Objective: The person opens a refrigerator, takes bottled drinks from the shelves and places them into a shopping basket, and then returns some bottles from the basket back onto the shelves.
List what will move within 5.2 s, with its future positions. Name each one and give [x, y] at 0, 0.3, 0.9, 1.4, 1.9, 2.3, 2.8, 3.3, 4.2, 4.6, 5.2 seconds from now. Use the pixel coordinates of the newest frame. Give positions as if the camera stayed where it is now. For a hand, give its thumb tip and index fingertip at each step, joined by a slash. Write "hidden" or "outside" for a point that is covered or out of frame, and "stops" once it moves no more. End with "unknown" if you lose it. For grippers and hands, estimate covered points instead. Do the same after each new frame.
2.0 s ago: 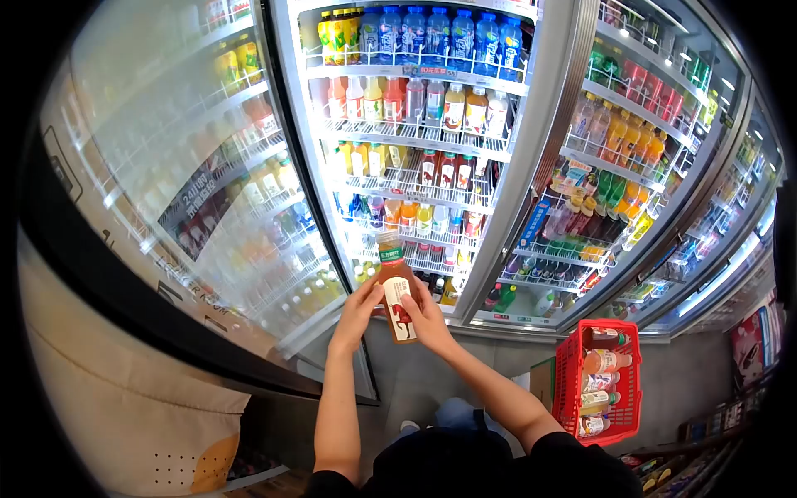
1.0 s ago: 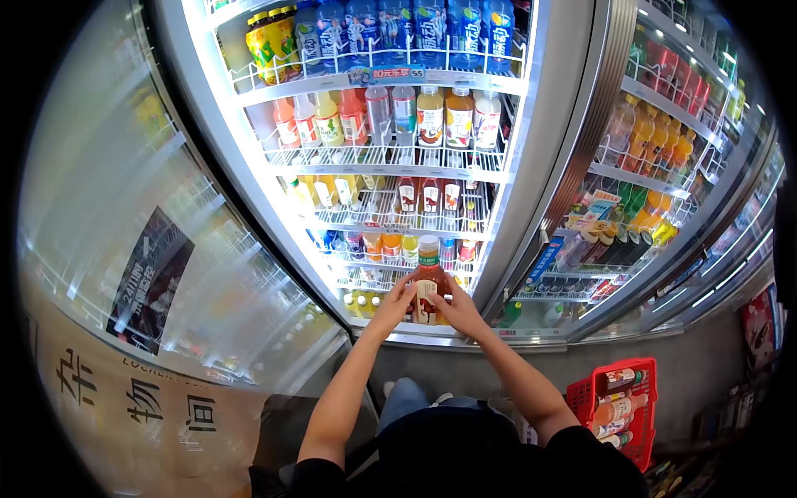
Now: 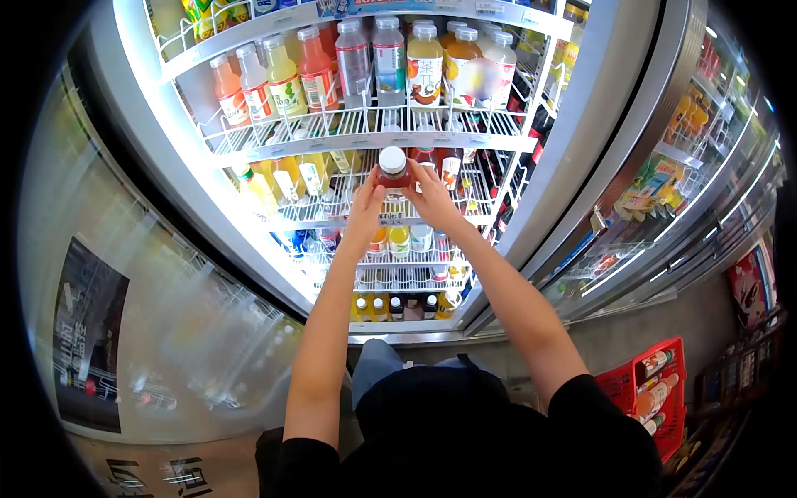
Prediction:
tea bottle with orange label art: [655, 364] [655, 364] [655, 364] [655, 364] [655, 364] [655, 364] [655, 364] [655, 364] [655, 364] [654, 366] [638, 369]
left hand: [382, 188]/[377, 171] [381, 185]/[378, 169] [378, 182]/[370, 177] [376, 211]/[375, 209] [444, 253]/[452, 246] [509, 306]/[520, 295] [556, 415]/[564, 406] [641, 429]/[643, 423] [671, 382]/[671, 375] [663, 364]/[659, 368] [653, 358]/[652, 366]
right hand: [405, 192]/[411, 160] [402, 190]/[409, 164] [399, 193]/[408, 171] [412, 226]/[404, 203] [504, 255]/[499, 226] [579, 327]/[578, 300] [609, 453]/[620, 423] [666, 452]/[673, 430] [695, 409]/[690, 397] [705, 365]/[694, 362] [677, 349]/[675, 352]

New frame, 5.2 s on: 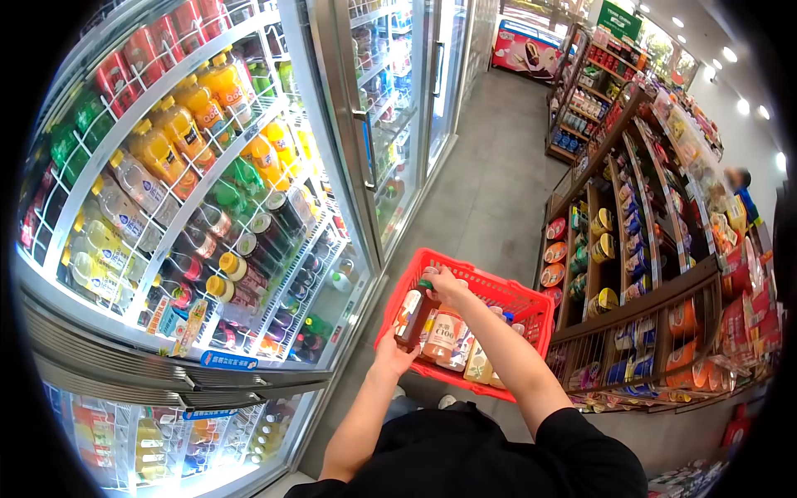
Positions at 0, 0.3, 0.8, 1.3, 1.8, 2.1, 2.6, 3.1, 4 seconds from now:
tea bottle with orange label art: [415, 312] [417, 311] [433, 309] [447, 326] [394, 338] [327, 368] [241, 385] [240, 392] [293, 444]
glass refrigerator door: [168, 442] [168, 442] [168, 442] [168, 442] [168, 442] [168, 442] [168, 442] [102, 430] [144, 486]
left hand: [393, 324]/[406, 322] [398, 328]/[407, 326] [425, 336]/[433, 332] [459, 365]/[453, 347] [412, 395]/[397, 371] [315, 424]/[306, 405] [186, 412]/[201, 404] [175, 403]/[198, 422] outside
right hand: [422, 273]/[429, 270] [426, 275]/[432, 268] [445, 271]/[444, 256] [470, 311]/[465, 286] [417, 389]/[404, 354] [339, 420]/[325, 386] [243, 437]/[232, 404] [241, 445]/[232, 419] outside/[299, 468]

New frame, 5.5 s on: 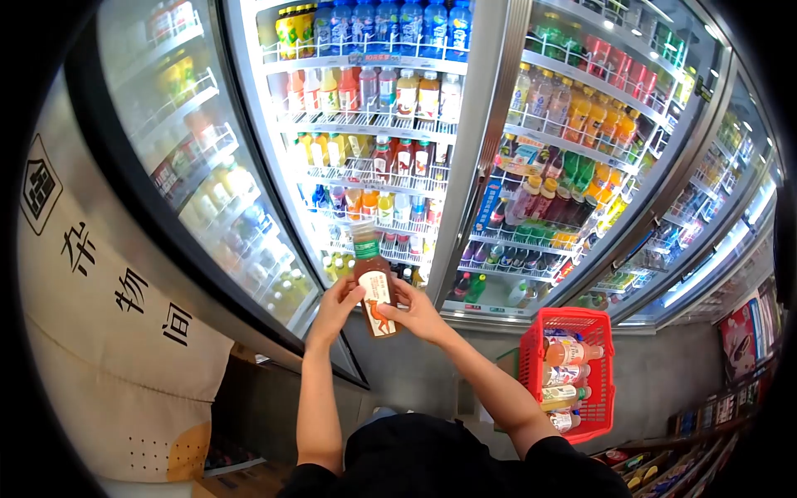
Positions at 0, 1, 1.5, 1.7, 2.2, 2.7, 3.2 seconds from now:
tea bottle with orange label art: [375, 285] [373, 230] [386, 199] [397, 196] [406, 170] [417, 155] [420, 160]
left hand: [361, 289]/[362, 279] [363, 242]/[367, 228] [379, 210]/[382, 198] [391, 205]/[392, 192] [398, 180]/[397, 165] [412, 165]/[410, 148] [416, 168]/[411, 156]
right hand: [379, 310]/[383, 278] [371, 246]/[381, 230] [387, 212]/[397, 198] [396, 209]/[407, 196] [405, 183]/[415, 171] [415, 167]/[425, 153] [417, 169]/[428, 157]

